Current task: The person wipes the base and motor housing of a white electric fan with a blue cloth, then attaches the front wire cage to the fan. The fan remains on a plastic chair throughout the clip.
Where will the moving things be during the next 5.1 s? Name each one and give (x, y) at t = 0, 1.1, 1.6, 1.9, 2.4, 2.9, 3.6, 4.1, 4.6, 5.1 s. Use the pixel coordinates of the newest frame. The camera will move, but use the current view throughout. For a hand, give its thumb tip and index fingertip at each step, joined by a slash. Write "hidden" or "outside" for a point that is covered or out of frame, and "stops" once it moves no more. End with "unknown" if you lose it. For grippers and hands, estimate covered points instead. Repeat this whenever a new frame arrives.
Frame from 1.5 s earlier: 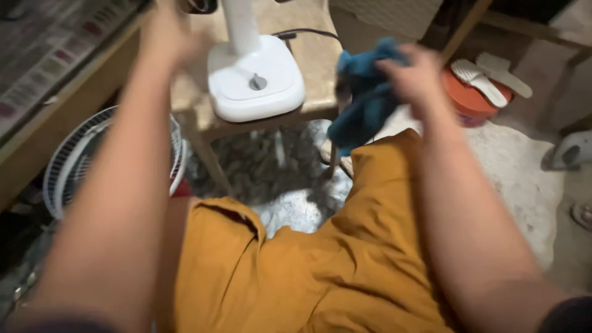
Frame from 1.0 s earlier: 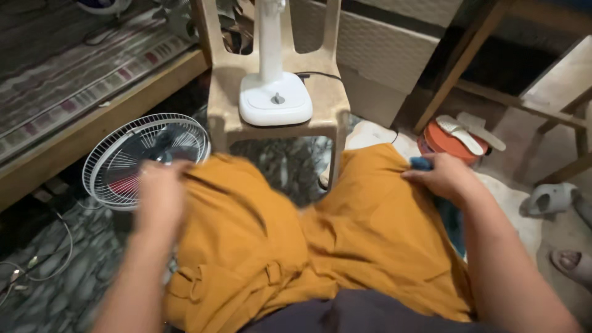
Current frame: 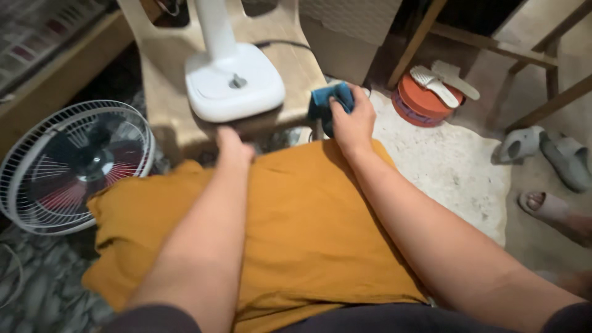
blue cloth: (329, 104) (304, 60) (277, 66) (269, 64) (272, 66) (273, 60) (237, 41) (253, 21) (216, 63) (204, 25)
white electric fan body: (220, 39) (210, 16) (226, 21) (222, 26) (228, 24) (227, 22) (226, 20) (226, 20) (226, 20) (222, 11)
beige plastic chair: (231, 51) (212, 28) stops
left hand: (224, 120)/(235, 114) (241, 95)/(207, 77) (253, 119)/(205, 78) (264, 118)/(205, 80) (261, 111)/(207, 82) (239, 60)/(220, 59) (252, 68)/(240, 71) (263, 77)/(244, 64) (203, 67)/(216, 61) (229, 33)/(215, 13)
right hand: (332, 98)/(343, 84) (294, 89)/(272, 64) (239, 85)/(253, 59) (237, 90)/(241, 74) (279, 61)/(275, 65) (239, 80)/(244, 67) (227, 28)/(232, 18) (257, 43)/(256, 39) (208, 81)/(186, 65) outside

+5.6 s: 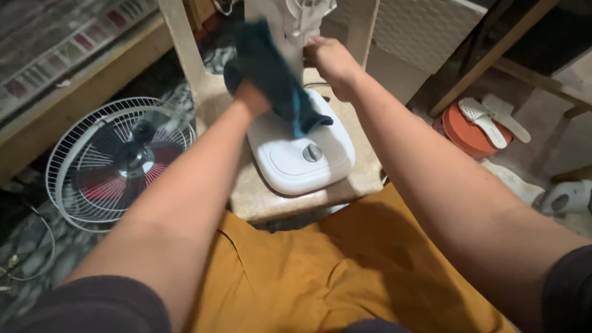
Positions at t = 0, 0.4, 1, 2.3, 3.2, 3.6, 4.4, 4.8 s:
blue cloth: (270, 76) (267, 93) (201, 33) (291, 34) (305, 57) (302, 59) (289, 62) (288, 48)
white electric fan body: (292, 69) (283, 61) (276, 56) (263, 40) (264, 41) (260, 35) (266, 41) (267, 40)
left hand: (281, 79)/(279, 60) (285, 75)/(276, 57) (246, 31)/(225, 23) outside outside outside outside outside
right hand: (305, 42)/(290, 45) (303, 45)/(290, 50) (336, 20)/(311, 32) (245, 45)/(246, 39) (283, 43)/(287, 40) (280, 47)/(281, 47) (263, 48)/(269, 44) (258, 39)/(265, 30)

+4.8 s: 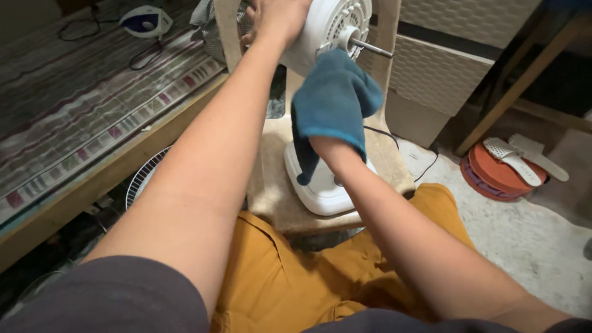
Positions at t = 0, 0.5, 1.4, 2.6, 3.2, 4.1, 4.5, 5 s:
blue cloth: (333, 104) (342, 89) (324, 190) (279, 5) (287, 34) (287, 35) (288, 36) (273, 51)
white electric fan body: (314, 97) (315, 98) (320, 107) (325, 110) (330, 111) (332, 114) (332, 111) (327, 117)
left hand: outside outside (306, 170)/(324, 179) outside/(319, 0) outside outside (294, 4)/outside outside/(297, 1)
right hand: (311, 98)/(316, 92) (313, 83)/(319, 70) (333, 194)/(328, 191) outside outside/(340, 7) outside/(338, 9) outside/(340, 7) outside/(340, 2)

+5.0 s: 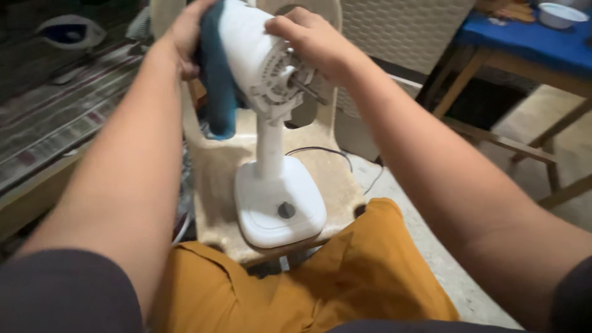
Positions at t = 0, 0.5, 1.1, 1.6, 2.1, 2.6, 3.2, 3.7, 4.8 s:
blue cloth: (215, 69) (220, 50) (253, 45) (230, 50) (226, 41) (244, 42) (255, 58) (232, 56) (214, 55)
left hand: (213, 2)/(237, 24) (256, 49)/(250, 41) (273, 2)/(277, 7) (235, 49)/(241, 44) (238, 39)/(243, 33) (245, 5)/(241, 8) (246, 1)/(247, 14) outside/(231, 24) (215, 30)/(224, 54)
right hand: (273, 26)/(275, 28) (278, 20)/(279, 23) (279, 23)/(284, 29) (272, 24)/(281, 18) (274, 23)/(285, 18) (272, 19)/(283, 5) (269, 20)/(286, 5) (269, 26)/(292, 14) (267, 21)/(285, 10)

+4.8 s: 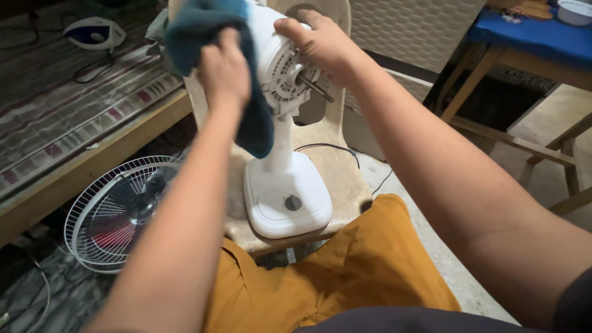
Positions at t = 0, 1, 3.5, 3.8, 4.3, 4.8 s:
blue cloth: (227, 56) (220, 47) hidden (224, 83) (263, 110) (260, 106)
left hand: (228, 31)/(236, 54) (242, 32)/(223, 22) unknown
right hand: (278, 23)/(296, 12) (279, 21)/(280, 26) (277, 23)/(276, 31) (277, 25)/(276, 35) (280, 21)/(280, 33) (286, 17)/(284, 28)

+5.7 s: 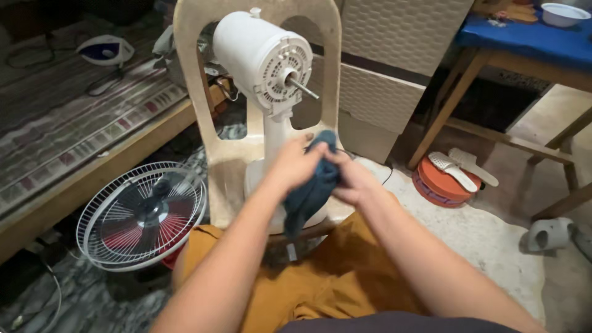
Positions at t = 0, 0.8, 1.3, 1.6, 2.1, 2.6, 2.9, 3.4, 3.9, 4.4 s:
blue cloth: (313, 185) (307, 42) (316, 50) (311, 61) (288, 38) (308, 99) (318, 63) (313, 98) (314, 100) (305, 130)
left hand: (316, 139)/(303, 130) (290, 57)/(233, 10) (284, 59)/(233, 12) (286, 55)/(228, 15) (282, 54)/(237, 16) (283, 51)/(240, 11) (286, 40)/(245, 8) (291, 49)/(253, 14) stops
right hand: (330, 141)/(320, 140) (287, 38)/(278, 29) (298, 35)/(294, 35) (298, 31)/(289, 38) (280, 25)/(272, 36) (307, 59)/(289, 67) (323, 62)/(317, 52) (313, 100)/(312, 87) (313, 114)/(311, 101) (305, 122)/(303, 109)

